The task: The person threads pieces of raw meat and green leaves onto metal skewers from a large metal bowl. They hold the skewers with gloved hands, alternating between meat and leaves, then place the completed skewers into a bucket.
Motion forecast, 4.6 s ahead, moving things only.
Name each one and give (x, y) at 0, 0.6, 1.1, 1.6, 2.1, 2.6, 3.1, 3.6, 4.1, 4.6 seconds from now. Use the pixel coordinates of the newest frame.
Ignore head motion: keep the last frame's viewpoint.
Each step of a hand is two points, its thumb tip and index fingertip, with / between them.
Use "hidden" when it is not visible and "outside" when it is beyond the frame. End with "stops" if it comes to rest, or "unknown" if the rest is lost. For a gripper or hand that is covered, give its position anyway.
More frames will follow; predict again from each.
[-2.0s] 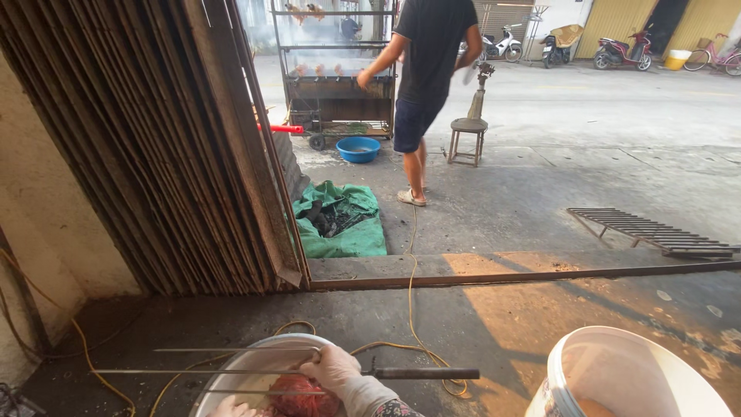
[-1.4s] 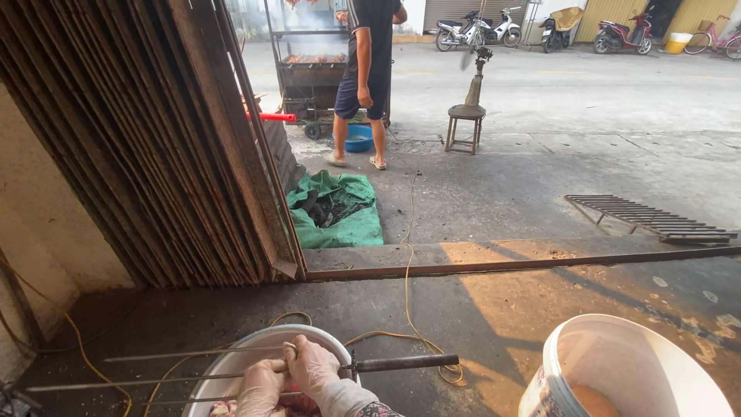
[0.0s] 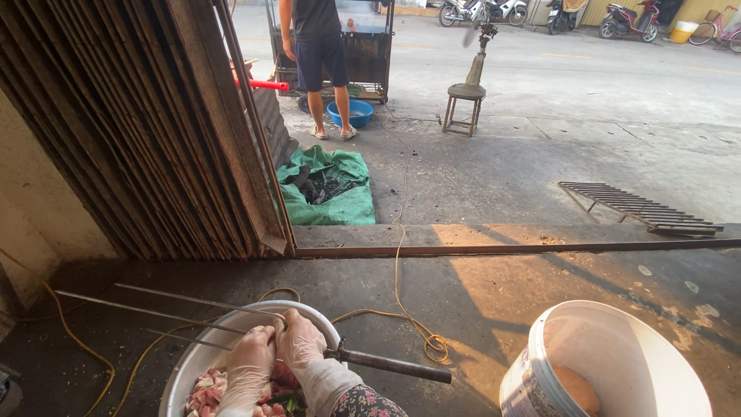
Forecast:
three-pronged metal skewer: (249, 335) (276, 331) (299, 337) (297, 338) (282, 366) (278, 380) (267, 380) (262, 376) (264, 381) (264, 385)
left hand: (276, 336)/(274, 330) (240, 353)/(242, 361) (225, 368)/(217, 370) (229, 357)/(214, 344) outside (195, 404)/(174, 411) outside outside outside outside
right hand: (278, 318)/(286, 321) (291, 325)/(298, 327) (319, 346)/(326, 345) (329, 349)/(333, 348) (318, 377)/(322, 376) (321, 390)/(324, 392) (315, 388)/(320, 389) (313, 388)/(319, 387) (314, 390)/(320, 389) (316, 396)/(322, 397)

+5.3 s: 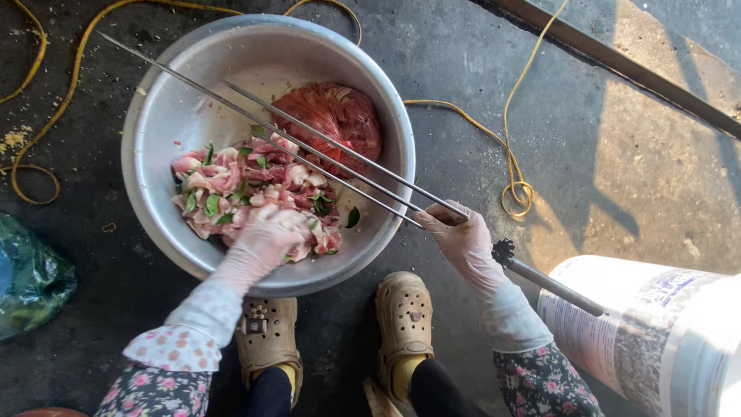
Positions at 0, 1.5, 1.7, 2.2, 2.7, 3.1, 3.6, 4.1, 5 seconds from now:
three-pronged metal skewer: (353, 175) (364, 192) (364, 189) (402, 203) (409, 203) (400, 198) (395, 200) (399, 204) (408, 211)
fatty raw meat slice: hidden (219, 185) (213, 177) (144, 141) (121, 132) (187, 120) (186, 127) (129, 126) (123, 130)
left hand: (297, 238)/(305, 240) (236, 193)/(237, 180) (206, 176)/(205, 163) (143, 143)/(134, 126) (109, 139)/(99, 116) (187, 138)/(172, 112) (170, 126)/(181, 121) (126, 132)/(126, 117) (118, 122)/(121, 116)
right hand: (419, 216)/(424, 216) (417, 220)/(420, 221) (419, 221)/(421, 221) (450, 223)/(454, 218) (457, 223)/(465, 221) (444, 222)/(455, 229) (445, 223)/(454, 225) (448, 226)/(455, 226) (447, 229)/(454, 229)

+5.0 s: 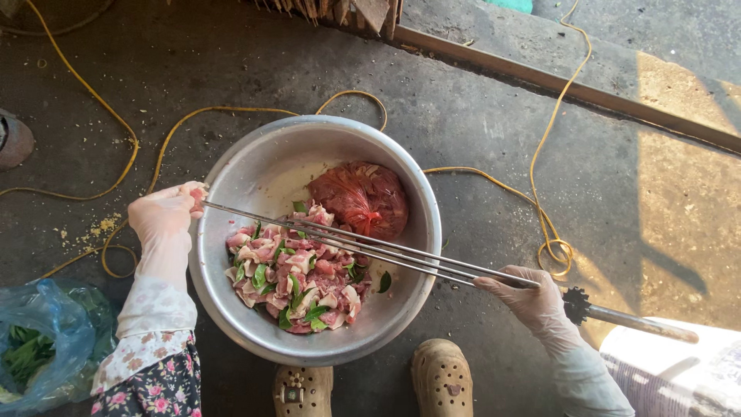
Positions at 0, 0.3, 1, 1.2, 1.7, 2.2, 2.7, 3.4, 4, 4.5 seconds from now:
three-pronged metal skewer: (440, 266) (436, 260) (408, 250) (412, 248) (412, 255) stops
fatty raw meat slice: (198, 199) (210, 189) (308, 205) (313, 202) (310, 216) stops
pink and white meat slice: hidden hidden hidden hidden hidden hidden hidden hidden (265, 237) (248, 224)
left hand: (195, 193)/(198, 188) (224, 187)/(225, 182) (298, 245)/(297, 236) (273, 237)/(276, 232) (258, 236)/(252, 222) (276, 251)/(274, 246) (269, 238)/(264, 240) (258, 239)/(256, 241) (263, 249)/(263, 232) (248, 234)/(247, 227)
right hand: (480, 285)/(488, 284) (470, 278)/(478, 276) (457, 277)/(468, 283) (463, 275)/(469, 284) stops

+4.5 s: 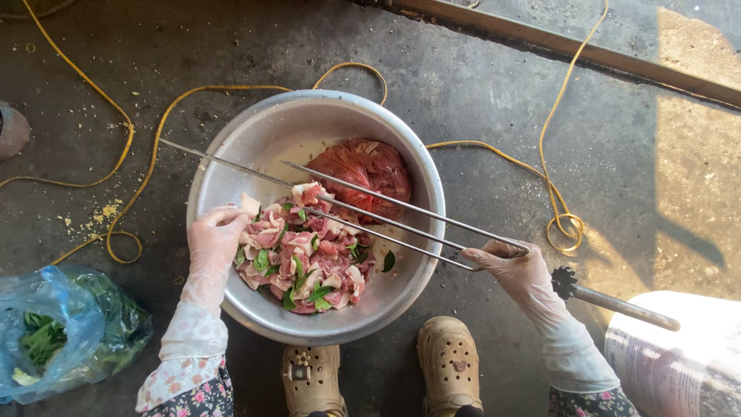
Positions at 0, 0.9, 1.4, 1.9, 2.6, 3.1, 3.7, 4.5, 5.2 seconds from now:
three-pronged metal skewer: (417, 232) (419, 236) (421, 237) (420, 237) (408, 227) (402, 226) (406, 225) (421, 238) (426, 242)
fatty raw meat slice: (307, 193) (304, 207) (303, 210) (299, 210) (310, 193) (305, 192) (310, 192) (312, 206) (312, 206)
pink and white meat slice: (247, 207) (158, 173) (158, 171) (178, 176) (299, 190) (295, 190) (299, 189) (301, 206) (301, 204)
red raw meat slice: hidden hidden hidden hidden hidden (262, 216) (247, 227) (185, 188) (186, 181)
left hand: (248, 217)/(246, 211) (141, 168)/(153, 163) (148, 175)/(142, 161) (174, 180)/(175, 159) (316, 227)/(314, 222) (261, 221)/(263, 214) (261, 236)/(258, 230) (177, 183)/(182, 178) (179, 180)/(175, 164)

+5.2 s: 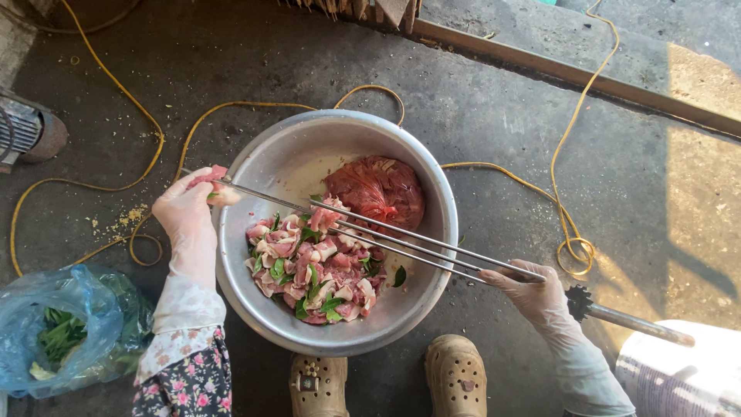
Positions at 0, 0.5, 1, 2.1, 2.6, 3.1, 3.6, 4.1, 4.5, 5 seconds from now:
three-pronged metal skewer: (440, 256) (432, 250) (432, 257) (434, 247) (430, 242) (436, 256) (428, 255) (407, 240) (408, 242) (422, 247)
fatty raw meat slice: (331, 215) (335, 213) (329, 227) (334, 205) (336, 201) (331, 220) (331, 223) (334, 211) stops
pink and white meat slice: (321, 213) (326, 210) (319, 227) (325, 202) (328, 197) (323, 218) (322, 222) (324, 208) stops
red raw meat slice: (217, 185) (221, 187) (197, 195) (314, 197) (317, 193) (314, 216) (312, 219) (312, 204) stops
green leaf: hidden hidden hidden hidden hidden (187, 174) (195, 171) (227, 164) stops
small pink meat slice: hidden hidden hidden hidden hidden hidden hidden hidden (279, 244) (265, 223)
left hand: (210, 184)/(208, 169) (212, 199)/(212, 187) (183, 193)/(182, 181) (304, 213)/(304, 191) (298, 224)/(300, 226) (183, 185)/(178, 179) (191, 177)/(186, 174) (304, 268)/(297, 262) (283, 246)/(281, 236) (265, 229)/(261, 224)

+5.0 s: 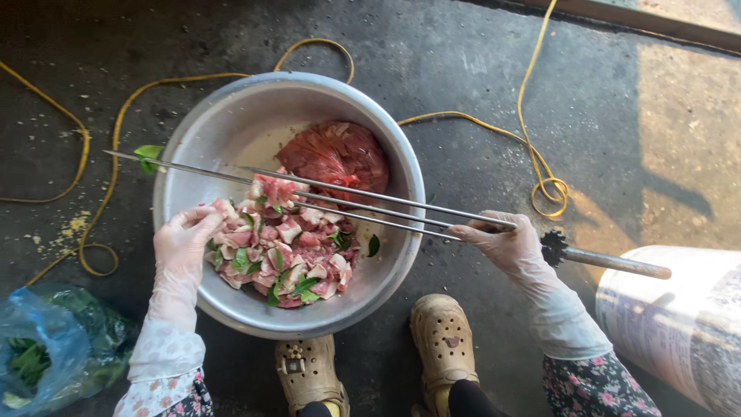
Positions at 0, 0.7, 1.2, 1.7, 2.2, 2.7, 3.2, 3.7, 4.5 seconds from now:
three-pronged metal skewer: (388, 212) (408, 222) (409, 225) (369, 218) (358, 208) (372, 206) (377, 207) (383, 210) (400, 223)
fatty raw meat slice: (291, 192) (295, 201) (294, 207) (293, 196) (272, 190) (281, 182) (282, 180) (285, 182) (290, 202)
pink and white meat slice: (280, 190) (286, 200) (285, 206) (282, 194) (262, 187) (270, 178) (272, 176) (275, 178) (280, 201)
red raw meat slice: (266, 188) (274, 199) (272, 205) (267, 191) (252, 184) (260, 175) (262, 173) (265, 176) (270, 201)
green leaf: (149, 158) (156, 183) (152, 192) (227, 186) (245, 172) (246, 168) (247, 165) (250, 168) hidden
small pink meat slice: (218, 212) (119, 191) (115, 192) (216, 187) (233, 182) (238, 170) (239, 168) (242, 171) (252, 199)
pale fatty meat piece: hidden hidden hidden hidden hidden hidden hidden (238, 251) (167, 203)
left hand: (219, 218)/(213, 214) (116, 195)/(110, 187) (117, 192)/(110, 181) (223, 200)/(217, 173) (309, 252)/(306, 249) (276, 253)/(270, 252) (266, 254)/(260, 248) (249, 252)/(247, 249) (161, 213)/(163, 203)
right hand: (454, 232)/(465, 231) (464, 238)/(472, 232) (462, 242)/(473, 240) (439, 237)/(454, 235) (443, 234)/(455, 234) (446, 232)/(456, 235) (445, 233)/(456, 236) (446, 233)/(458, 236) (459, 241)/(467, 238)

